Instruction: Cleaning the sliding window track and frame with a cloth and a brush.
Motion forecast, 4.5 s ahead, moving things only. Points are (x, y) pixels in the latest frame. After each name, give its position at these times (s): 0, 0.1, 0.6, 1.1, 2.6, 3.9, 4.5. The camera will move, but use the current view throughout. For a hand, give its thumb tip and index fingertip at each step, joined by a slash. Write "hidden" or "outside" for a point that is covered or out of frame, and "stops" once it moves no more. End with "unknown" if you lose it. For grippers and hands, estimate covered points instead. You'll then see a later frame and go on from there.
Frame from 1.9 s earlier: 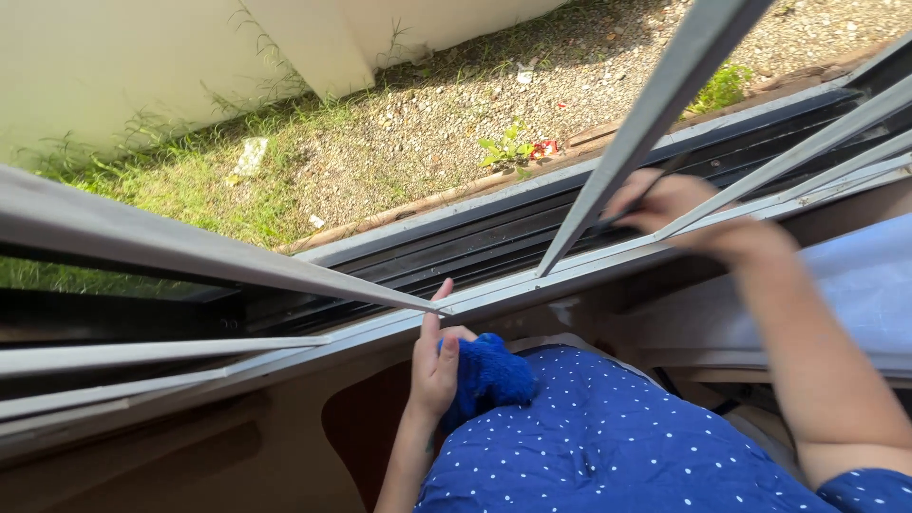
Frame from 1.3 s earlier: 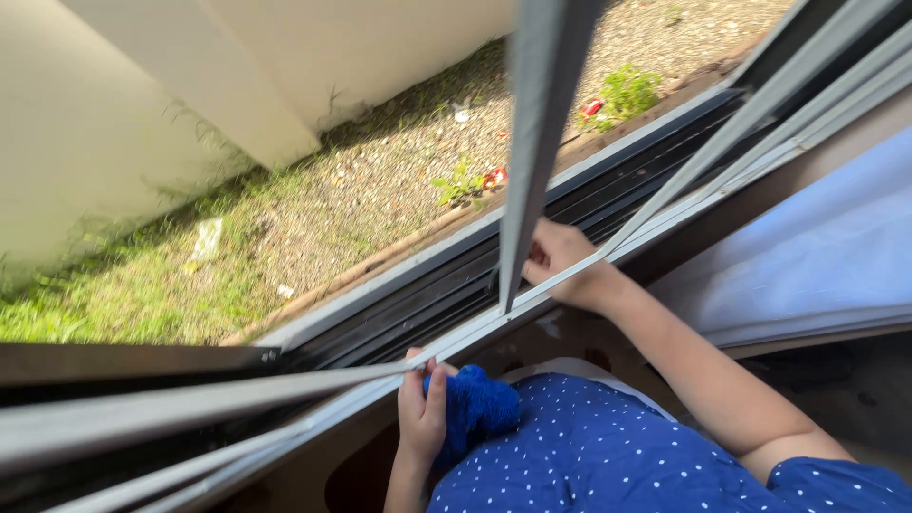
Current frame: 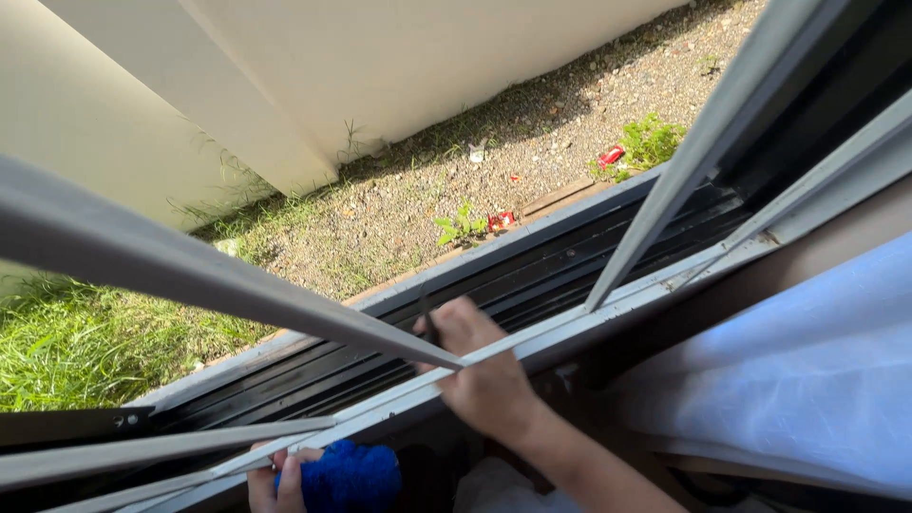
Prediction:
blue cloth: (352, 475) (348, 485) (348, 501) (344, 512) outside outside outside
black brush with pointed handle: (430, 328) (499, 306) (558, 290) (531, 282) (511, 318) (574, 276) (593, 287)
left hand: (289, 458)/(281, 441) (288, 462)/(288, 456) (288, 468)/(291, 471) (295, 474)/(300, 472) (294, 485)/(296, 479) (289, 496)/(287, 493) (288, 497)/(286, 494)
right hand: (419, 346)/(426, 322) (482, 314)/(495, 306) (526, 291)/(542, 298) (509, 289)/(522, 291) (497, 320)/(505, 323) (537, 294)/(556, 289) (551, 299)/(573, 300)

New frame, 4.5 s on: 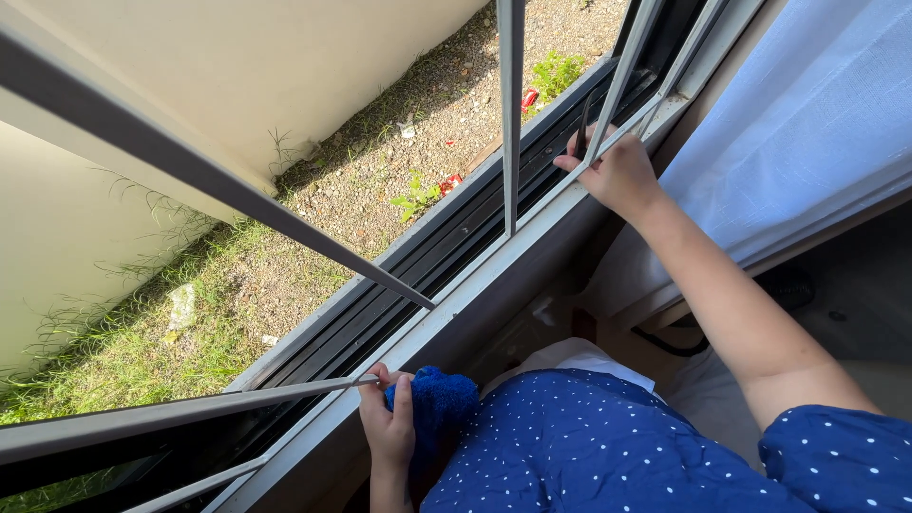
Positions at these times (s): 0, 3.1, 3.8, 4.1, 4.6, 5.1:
blue cloth: (440, 403) (496, 375) (571, 235) (593, 216) (636, 178) (646, 161)
black brush with pointed handle: (581, 140) (549, 123) (519, 206) (542, 183) (585, 139) (593, 123)
left hand: (402, 378)/(398, 381) (476, 360)/(439, 323) (550, 252)/(542, 246) unknown
right hand: (554, 161)/(570, 155) (531, 155)/(513, 149) (653, 142)/(634, 139) (793, 86)/(824, 44) (782, 57)/(794, 32) (783, 49)/(791, 36)

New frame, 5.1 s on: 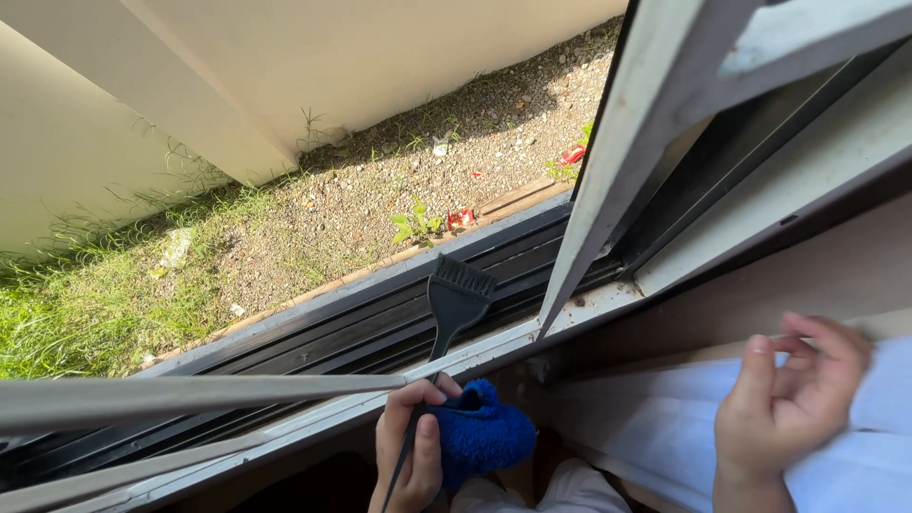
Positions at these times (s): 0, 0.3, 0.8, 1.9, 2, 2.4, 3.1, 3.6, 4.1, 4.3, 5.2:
blue cloth: (482, 435) outside (316, 423) (592, 324) (592, 315) (529, 387) (574, 302) (603, 316) (543, 359) (477, 411) (484, 419)
black brush with pointed handle: (442, 342) (512, 423) (675, 422) (754, 464) (677, 395) (532, 291) (600, 264) (616, 297) (541, 267) (556, 273) (550, 258)
left hand: (430, 421)/(443, 400) outside/(530, 480) (362, 431)/(320, 434) (622, 365)/(621, 342) (621, 363)/(622, 344) (526, 416)/(540, 401) (600, 358)/(608, 320) (592, 354)/(602, 320) (524, 407)/(549, 380) (450, 444)/(480, 422) (454, 433)/(482, 409)
right hand: (760, 337)/(781, 322) (520, 427)/(492, 416) (673, 420)/(652, 408) (752, 470)/(724, 424) (666, 394)/(651, 379) (518, 287)/(534, 292) (580, 277)/(572, 270) (581, 292)/(559, 273) (560, 283)/(562, 291) (517, 262)/(521, 266) (531, 261)/(540, 268)

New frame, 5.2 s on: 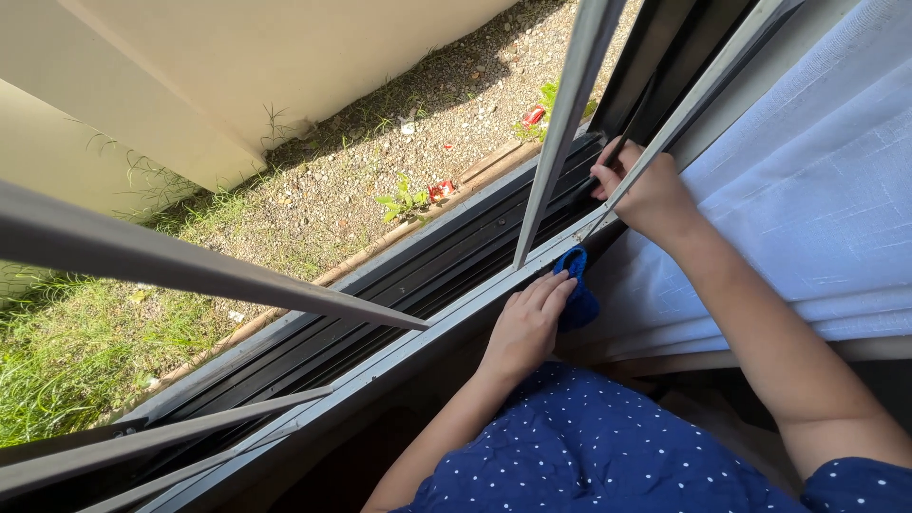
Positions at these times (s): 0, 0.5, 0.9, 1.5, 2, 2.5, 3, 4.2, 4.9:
blue cloth: (576, 286) (571, 292) (558, 287) stops
black brush with pointed handle: (613, 154) (572, 197) (579, 156) (554, 181) (525, 204) (532, 190) (537, 209) (584, 151) (583, 142)
left hand: (554, 303)/(573, 280) (554, 315)/(570, 287) (538, 313)/(556, 286) (539, 309)/(552, 284) (547, 308)/(553, 284) (548, 305)/(552, 283) (547, 304)/(553, 283) (546, 306)/(554, 285) (540, 310)/(552, 285)
right hand: (599, 159)/(604, 165) (562, 189)/(554, 185) (584, 179)/(577, 178) (542, 200)/(539, 204) (520, 218)/(511, 215) (534, 212)/(521, 216) (537, 199)/(543, 214) (591, 167)/(598, 180) (580, 146)/(592, 157)

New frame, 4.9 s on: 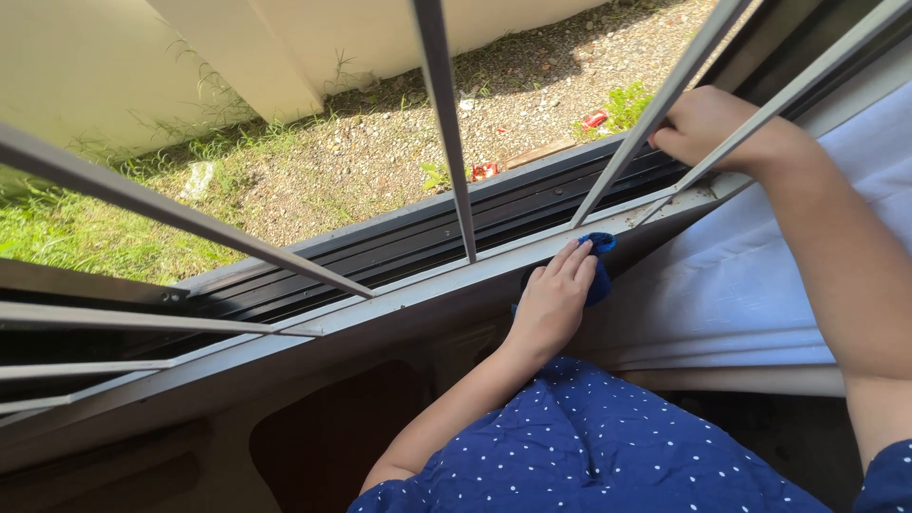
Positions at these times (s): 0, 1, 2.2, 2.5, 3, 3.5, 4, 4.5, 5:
blue cloth: (591, 264) (525, 358) (421, 337) (404, 420) (265, 461) (235, 460) (253, 455) stops
black brush with pointed handle: (658, 128) (706, 223) (352, 231) (179, 319) (393, 243) (447, 237) (413, 225) (496, 209) (406, 262)
left hand: (574, 284)/(592, 262) (509, 342)/(506, 324) (452, 355)/(463, 343) (396, 440)/(410, 416) (239, 461)/(257, 450) (186, 446)/(199, 440) (205, 439)/(222, 433) (217, 437)/(234, 431) (213, 442)/(230, 435)
right hand: (655, 131)/(663, 145) (708, 190)/(706, 200) (357, 229)/(353, 224) (172, 337)/(167, 338) (387, 255)/(391, 263) (434, 245)/(434, 254) (405, 233)/(397, 227) (486, 215)/(480, 221) (401, 264)/(389, 275)

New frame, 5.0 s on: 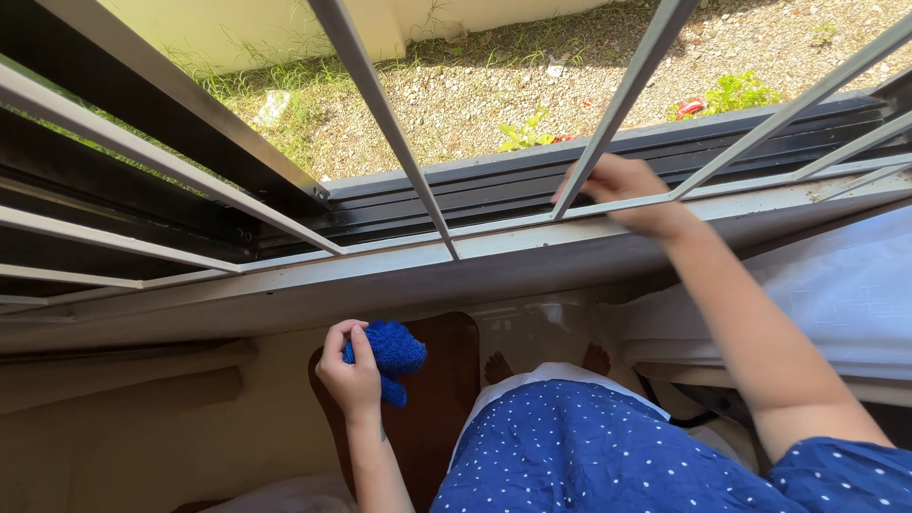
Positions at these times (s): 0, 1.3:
black brush with pointed handle: (583, 182) (710, 168)
left hand: (352, 330)/(365, 328) (365, 311)/(379, 312)
right hand: (574, 185)/(560, 194) (698, 191)/(685, 161)

